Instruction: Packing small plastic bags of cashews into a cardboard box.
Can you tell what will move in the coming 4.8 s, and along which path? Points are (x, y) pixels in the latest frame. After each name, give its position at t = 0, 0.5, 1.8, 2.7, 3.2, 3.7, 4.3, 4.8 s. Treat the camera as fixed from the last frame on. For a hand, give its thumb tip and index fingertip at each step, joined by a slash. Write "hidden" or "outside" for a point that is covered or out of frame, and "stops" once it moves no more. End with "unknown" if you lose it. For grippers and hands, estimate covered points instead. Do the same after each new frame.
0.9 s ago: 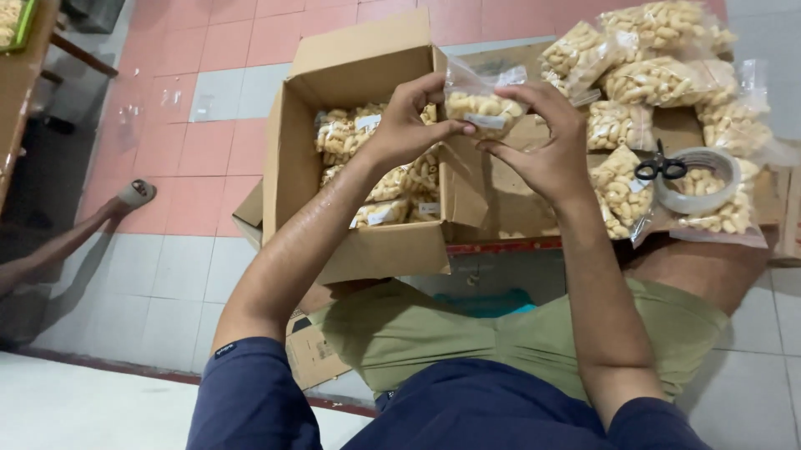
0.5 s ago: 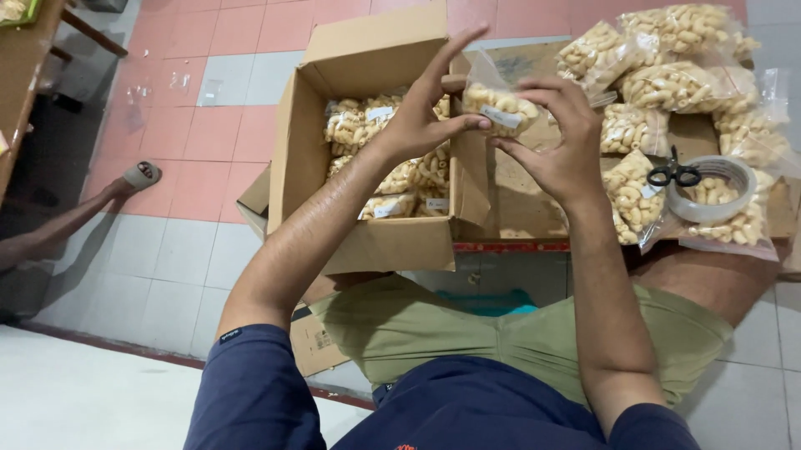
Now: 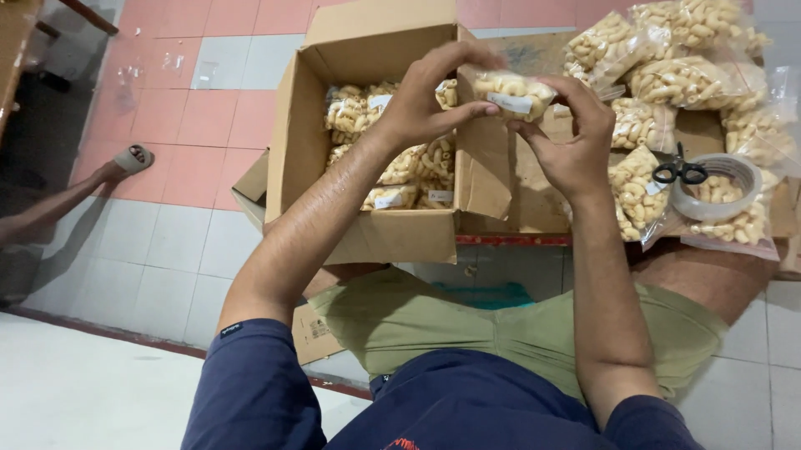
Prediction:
small labeled plastic bag of cashews: (512, 94) (515, 89) (510, 96) (506, 86) (502, 68) (375, 154) (386, 157) (371, 165)
left hand: (499, 112)/(498, 62) (485, 103)/(495, 47) (481, 100)/(499, 66) (494, 95)/(495, 52) (487, 82)/(478, 35) (371, 151)/(362, 137) (386, 153)/(366, 127) (383, 174)/(366, 160)
right hand: (506, 118)/(532, 80) (507, 114)/(562, 44) (495, 116)/(516, 67) (496, 114)/(536, 65) (507, 111)/(548, 51) (531, 111)/(544, 68) (530, 115)/(537, 77) (502, 136)/(503, 104)

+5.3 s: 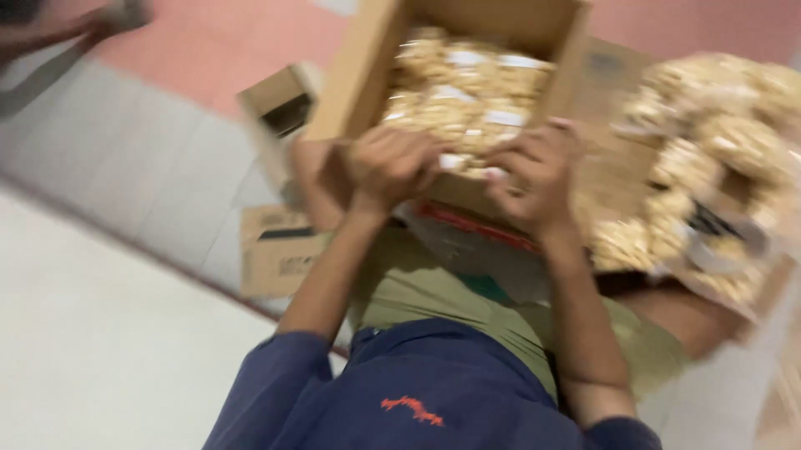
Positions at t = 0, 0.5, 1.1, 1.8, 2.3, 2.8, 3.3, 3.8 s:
left hand: (447, 155)/(435, 153) (444, 152)/(433, 157) (440, 150)/(430, 155) (439, 149)/(427, 157) (439, 150)/(427, 156) (439, 149)/(428, 156) (440, 148)/(427, 157) (513, 138)/(499, 129)
right hand: (482, 176)/(486, 170) (486, 172)/(510, 188) (493, 166)/(515, 187) (493, 166)/(515, 188) (492, 165)/(513, 187) (493, 165)/(514, 186) (494, 163)/(514, 185) (619, 121)/(603, 138)

